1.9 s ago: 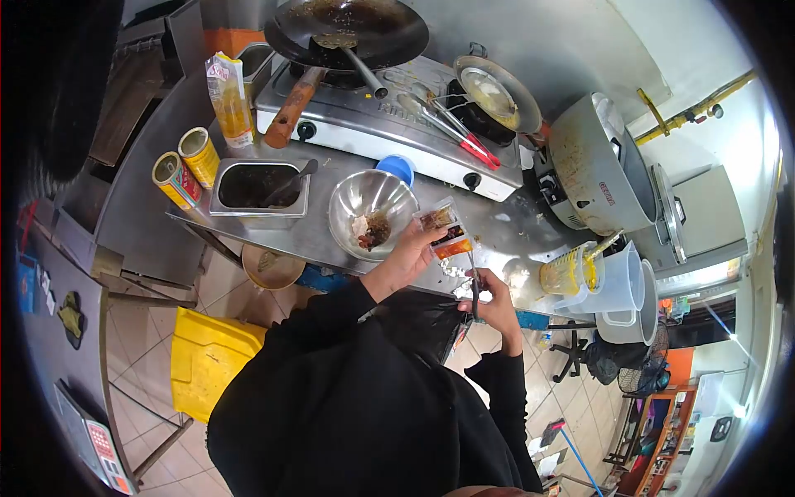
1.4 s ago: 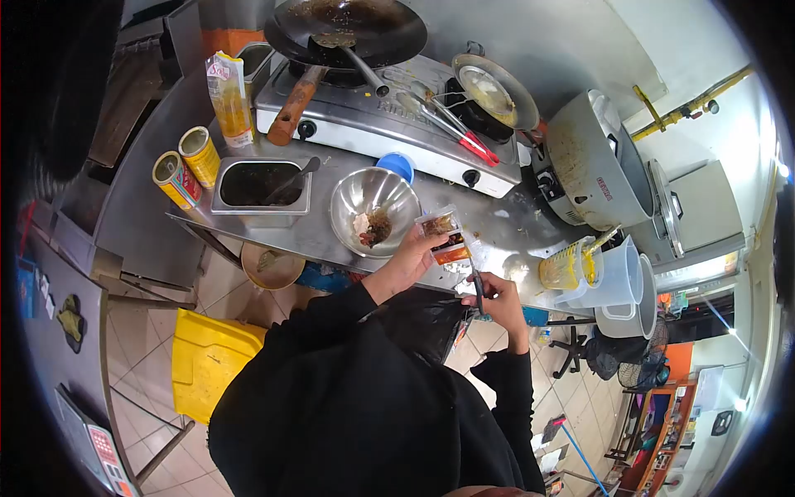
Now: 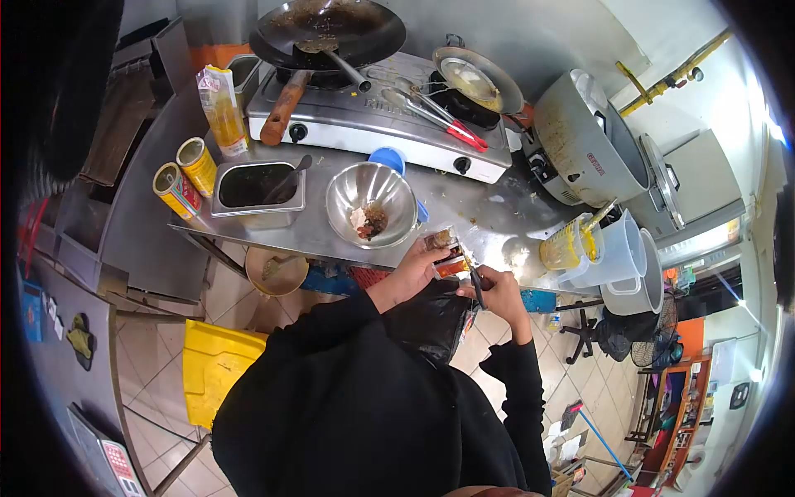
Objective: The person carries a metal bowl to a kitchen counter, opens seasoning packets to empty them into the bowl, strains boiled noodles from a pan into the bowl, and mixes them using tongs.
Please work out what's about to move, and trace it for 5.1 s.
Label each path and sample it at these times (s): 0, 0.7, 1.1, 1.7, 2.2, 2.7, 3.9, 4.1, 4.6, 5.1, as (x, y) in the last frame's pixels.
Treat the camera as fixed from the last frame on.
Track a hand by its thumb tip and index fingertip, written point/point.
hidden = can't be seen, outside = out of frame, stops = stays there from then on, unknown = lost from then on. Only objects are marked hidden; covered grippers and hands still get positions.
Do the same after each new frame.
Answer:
seasoning sachet: (447, 253) (442, 267) (461, 280) (497, 321) (492, 317) (469, 288) (374, 195) (373, 198) stops
scissors with black and orange handles: (473, 276) (466, 277) (480, 287) (510, 337) (513, 327) (503, 260) (480, 248) stops
left hand: (448, 250)/(452, 237) (445, 266)/(451, 250) (465, 282)/(472, 268) (498, 325)/(505, 320) (492, 320)/(497, 315) (465, 283)/(472, 273) (361, 197)/(363, 187) (355, 195)/(355, 191) (369, 197)/(368, 195) (363, 201)/(366, 197)
right hand: (459, 293)/(478, 285) (452, 295)/(464, 282) (469, 301)/(478, 299) (500, 338)/(504, 344) (505, 328)/(507, 334) (504, 273)/(512, 269) (385, 191)/(383, 185) (387, 198)/(386, 194) (377, 207)/(378, 202) (371, 205)/(372, 194)

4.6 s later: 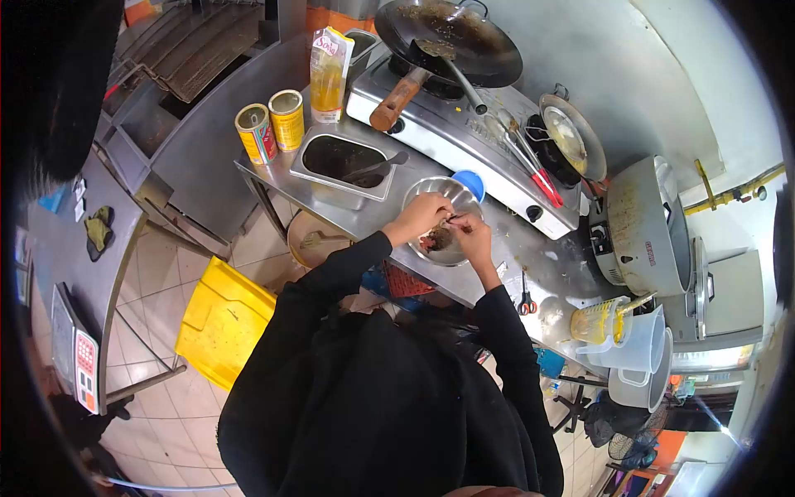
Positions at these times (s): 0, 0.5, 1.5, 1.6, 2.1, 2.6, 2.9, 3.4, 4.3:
left hand: (449, 214)/(449, 211) (442, 216)/(446, 212) (441, 222)/(443, 216) (442, 221)/(444, 215) (441, 219)/(443, 215) (437, 220)/(439, 216) stops
right hand: (451, 226)/(454, 221) (446, 221)/(450, 211) (447, 221)/(452, 221) (448, 221)/(453, 222) (447, 221)/(454, 219) (441, 222)/(448, 220) stops

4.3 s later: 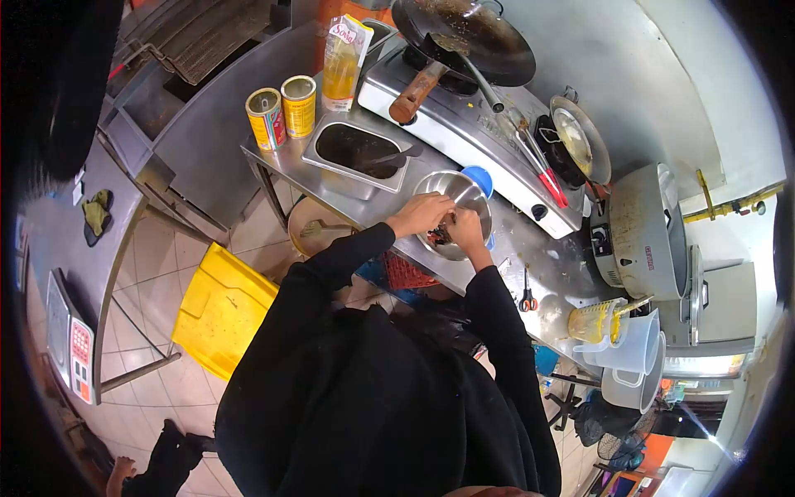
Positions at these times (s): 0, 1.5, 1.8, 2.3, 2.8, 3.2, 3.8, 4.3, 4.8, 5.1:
seasoning sachet: (447, 219) (532, 271) (531, 364) (488, 348) hidden hidden hidden hidden hidden hidden
steel mixing bowl: (451, 216) (451, 216) (451, 216) (451, 216) (451, 216) (451, 216) (451, 216) (451, 216) (496, 240) (528, 246)
metal tongs with red grips: (537, 163) (537, 163) (537, 163) (537, 163) (537, 163) (537, 163) (526, 148) (530, 163) (585, 209) (610, 225)
left hand: (444, 213)/(449, 209) (458, 245)/(462, 235) (474, 308)/(477, 302) (481, 331)/(483, 326) (455, 330)/(453, 322) (412, 318)/(409, 307) (408, 256)/(413, 252) (422, 216)/(413, 198) (466, 238)/(461, 229) (503, 240)/(496, 236)
right hand: (447, 213)/(452, 215) (537, 286)/(537, 280) (530, 372)/(532, 369) (487, 354)/(490, 353) (555, 312)/(543, 307) (563, 150)/(535, 146) (543, 183)/(561, 177) (546, 191)/(558, 193) (606, 243)/(612, 245) (632, 258)/(638, 259)

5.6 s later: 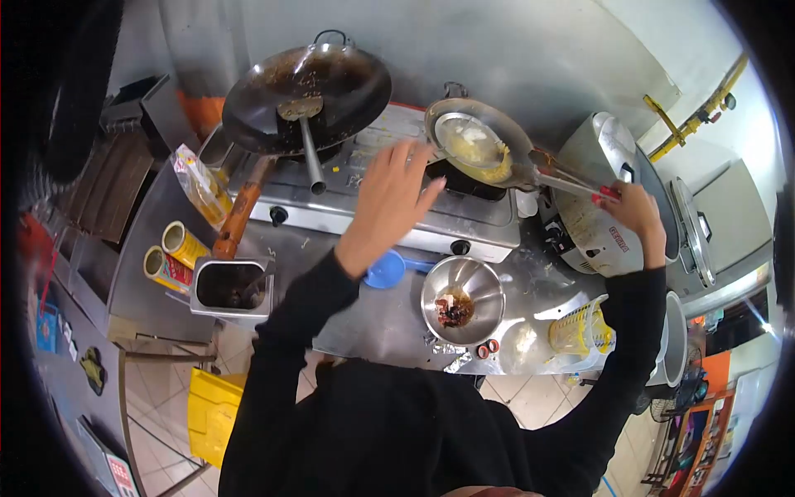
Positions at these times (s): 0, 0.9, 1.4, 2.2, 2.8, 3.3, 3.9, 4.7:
metal tongs with red grips: (575, 181) (519, 161) (504, 150) (570, 128) (536, 101) (559, 133) (507, 150) (561, 121)
mesh strainer with wire handle: (468, 140) (478, 89) (465, 88) (441, 96) (463, 119) (458, 128) (453, 104) (469, 122)
boiled yellow noodles: (484, 166) (484, 166) (459, 127) (503, 122) (464, 104) (456, 132) (460, 104) (499, 115)
left hand: (434, 189)/(426, 159) (387, 145)/(387, 131) (385, 148)/(382, 134) (404, 155)/(390, 145) (419, 162)/(412, 167) (409, 154)/(404, 160) (401, 128)/(395, 129) (414, 150)/(412, 150)
right hand: (603, 204)/(615, 196) (546, 173)/(557, 164) (527, 163)/(537, 159) (594, 159)/(602, 165) (567, 124)/(578, 120) (598, 160)/(604, 141) (527, 166)/(541, 162) (582, 148)/(590, 149)

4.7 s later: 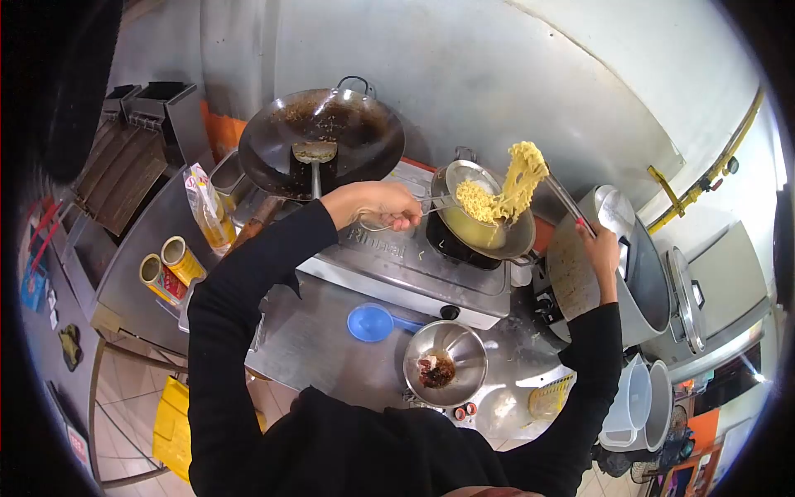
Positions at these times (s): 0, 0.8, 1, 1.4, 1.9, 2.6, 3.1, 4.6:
metal tongs with red grips: (563, 198) (534, 188) (552, 216) (519, 229) (531, 210) (533, 204) (544, 229) (531, 196)
mesh strainer with wire handle: (475, 190) (467, 198) (467, 187) (468, 175) (459, 186) (476, 204) (464, 181) (470, 206)
boiled yellow noodles: (502, 194) (471, 207) (469, 196) (476, 184) (470, 193) (482, 211) (465, 187) (469, 212)
left hand: (417, 218)/(414, 218) (425, 213)/(413, 218) (422, 207)/(408, 211) (413, 198)/(398, 201) (402, 207)/(391, 214) (425, 220)/(417, 225) (411, 207)/(401, 212) (414, 227)/(407, 234)
right hand: (580, 226)/(587, 227) (574, 215)/(584, 197) (581, 240)/(592, 225) (542, 251)/(554, 242) (551, 234)/(558, 235) (569, 226)/(577, 213) (578, 256)/(588, 240) (564, 222)/(570, 204)

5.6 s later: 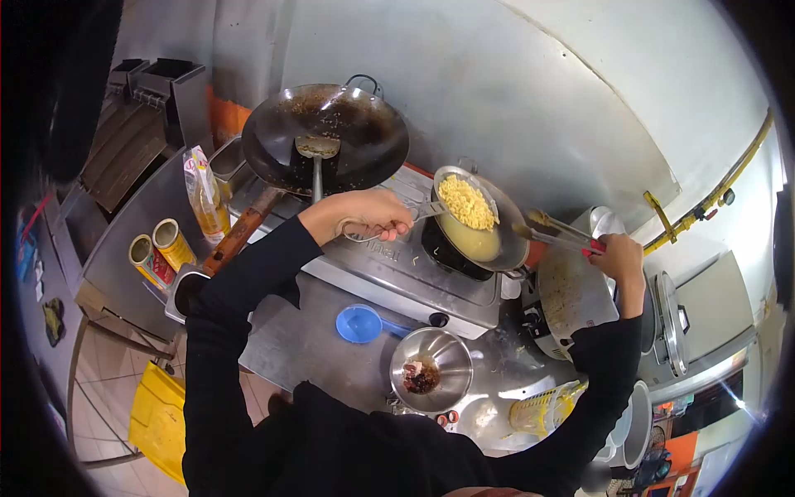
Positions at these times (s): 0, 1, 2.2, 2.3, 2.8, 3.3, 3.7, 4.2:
metal tongs with red grips: (559, 234) (541, 222) (525, 222) (533, 220) (578, 204) (569, 233) (570, 240) (541, 258)
mesh strainer with wire handle: (465, 198) (466, 199) (470, 185) (466, 184) (466, 205) (490, 231) (495, 231) (499, 241)
boiled yellow noodles: (466, 203) (468, 206) (472, 191) (468, 191) (468, 211) (492, 236) (497, 236) (501, 246)
left hand: (411, 223)/(400, 228) (410, 224)/(402, 231) (402, 214)/(394, 212) (400, 214)/(391, 212) (410, 226)/(401, 234) (419, 261)/(411, 263) (429, 269)/(420, 270) (437, 275)/(427, 277)
right hand: (592, 260)/(601, 248) (568, 254)/(579, 248) (541, 247)/(548, 243) (550, 248)/(558, 245) (596, 247)/(604, 243) (592, 283)/(603, 272) (575, 297)/(584, 291) (555, 300)/(564, 294)

